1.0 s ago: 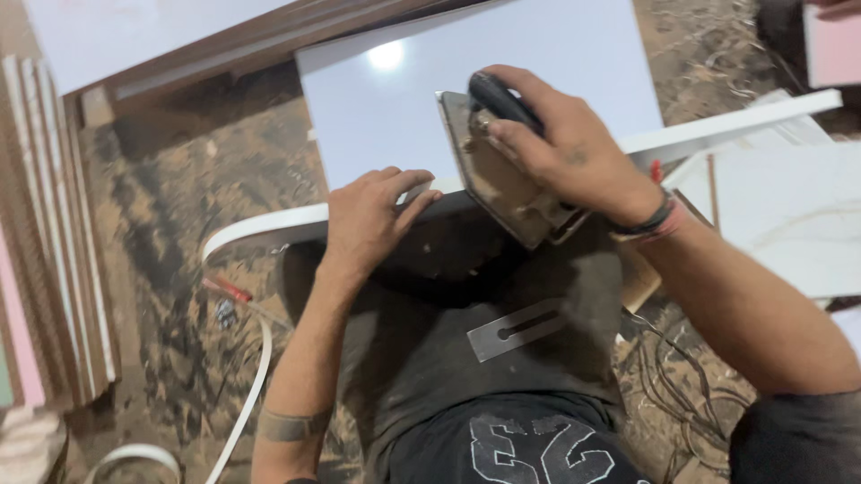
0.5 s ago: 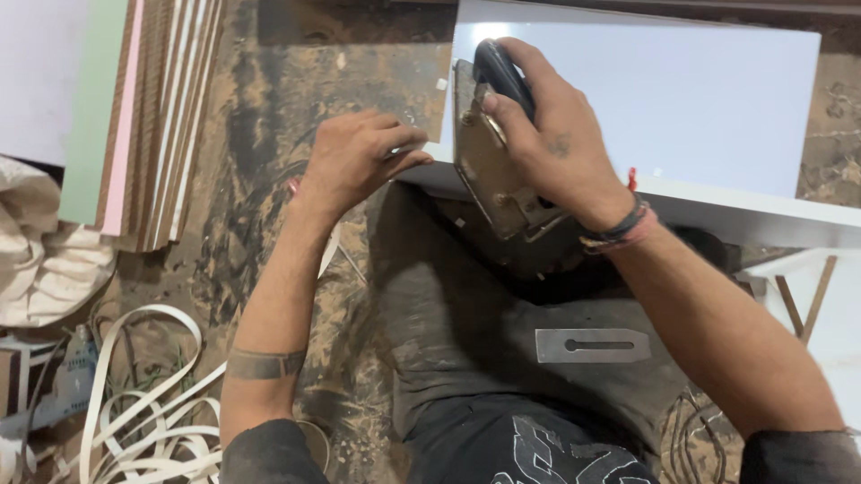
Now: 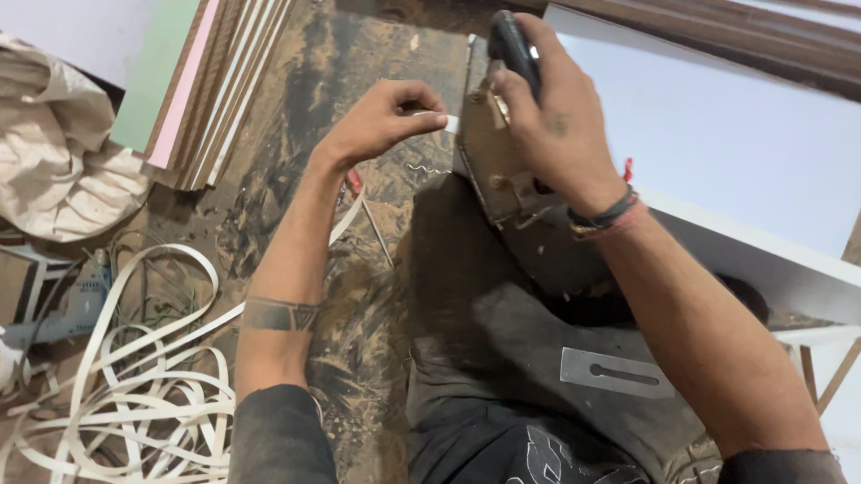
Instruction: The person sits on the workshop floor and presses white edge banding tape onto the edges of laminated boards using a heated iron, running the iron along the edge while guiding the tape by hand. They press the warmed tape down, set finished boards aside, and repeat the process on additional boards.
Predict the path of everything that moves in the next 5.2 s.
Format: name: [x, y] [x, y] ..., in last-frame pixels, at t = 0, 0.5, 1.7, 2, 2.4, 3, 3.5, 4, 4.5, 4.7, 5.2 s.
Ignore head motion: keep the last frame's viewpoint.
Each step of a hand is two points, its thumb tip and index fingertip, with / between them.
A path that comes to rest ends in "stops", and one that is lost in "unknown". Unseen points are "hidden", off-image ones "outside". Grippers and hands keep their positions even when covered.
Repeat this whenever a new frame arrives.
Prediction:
metal iron with black handle: [503, 132] [482, 129] [485, 130] [576, 151] [747, 211] [700, 190] [505, 129] [722, 185] outside [770, 189] outside
long white laminated board: [686, 242] [696, 242] [696, 242] [696, 242] [696, 242] [733, 243] [703, 242] [737, 242] [744, 244] [807, 261] [737, 249]
white edge banding tape: [347, 218] [266, 279] [374, 236] stops
left hand: [442, 121]/[439, 120] [460, 123]/[452, 129] [407, 146]/[403, 90] [467, 144]/[470, 107] [526, 123]/[522, 98] [466, 141]/[467, 122] [432, 125]/[433, 82] [474, 146]/[475, 126] [466, 142]/[470, 125] [455, 143]/[459, 125] [433, 136]/[437, 119]
right hand: [502, 77]/[519, 19] [510, 67]/[525, 13] [516, 73]/[534, 15] [606, 100]/[627, 45] [754, 175]/[784, 126] [693, 149]/[720, 100] [497, 75]/[517, 18] [698, 148]/[721, 94] [854, 197]/outside [664, 155]/[677, 103] outside

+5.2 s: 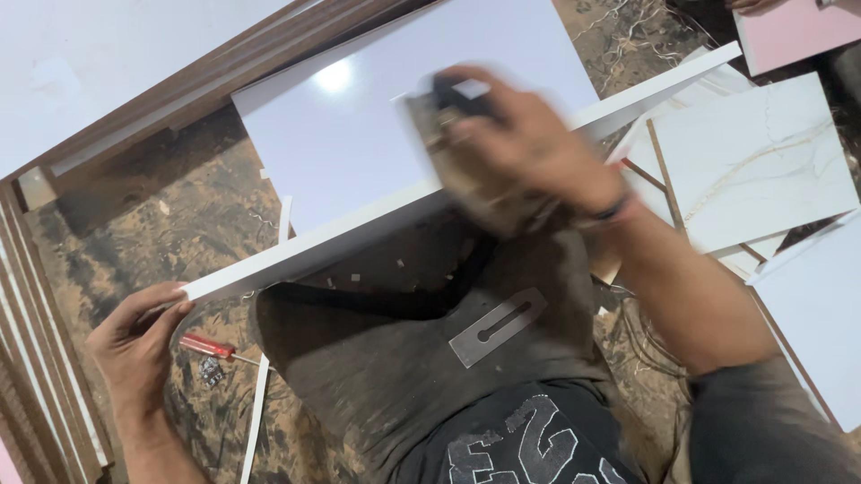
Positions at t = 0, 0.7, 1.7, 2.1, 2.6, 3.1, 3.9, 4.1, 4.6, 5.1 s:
metal iron with black handle: [471, 159] [704, 59] [151, 310] [490, 156] [753, 62] [616, 228] [607, 231] stops
long white laminated board: [437, 199] [425, 197] [399, 226] [438, 194] [467, 182] [492, 175] [451, 170] [449, 166] [446, 183] [436, 187]
left hand: [185, 304]/[174, 291] [179, 305]/[171, 296] [131, 315]/[107, 287] [374, 229]/[361, 189] [494, 162]/[483, 148] [491, 166]/[481, 151] [427, 194]/[395, 182] [424, 197]/[389, 183] [296, 205]/[263, 178] [316, 190]/[298, 171]
right hand: [462, 129]/[448, 79] [713, 7]/[717, 12] [134, 272]/[102, 236] [472, 125]/[464, 71] outside/[774, 9] [607, 212]/[608, 188] [520, 93]/[518, 70] [373, 164]/[368, 133] [609, 40]/[601, 45] [566, 64]/[560, 68]

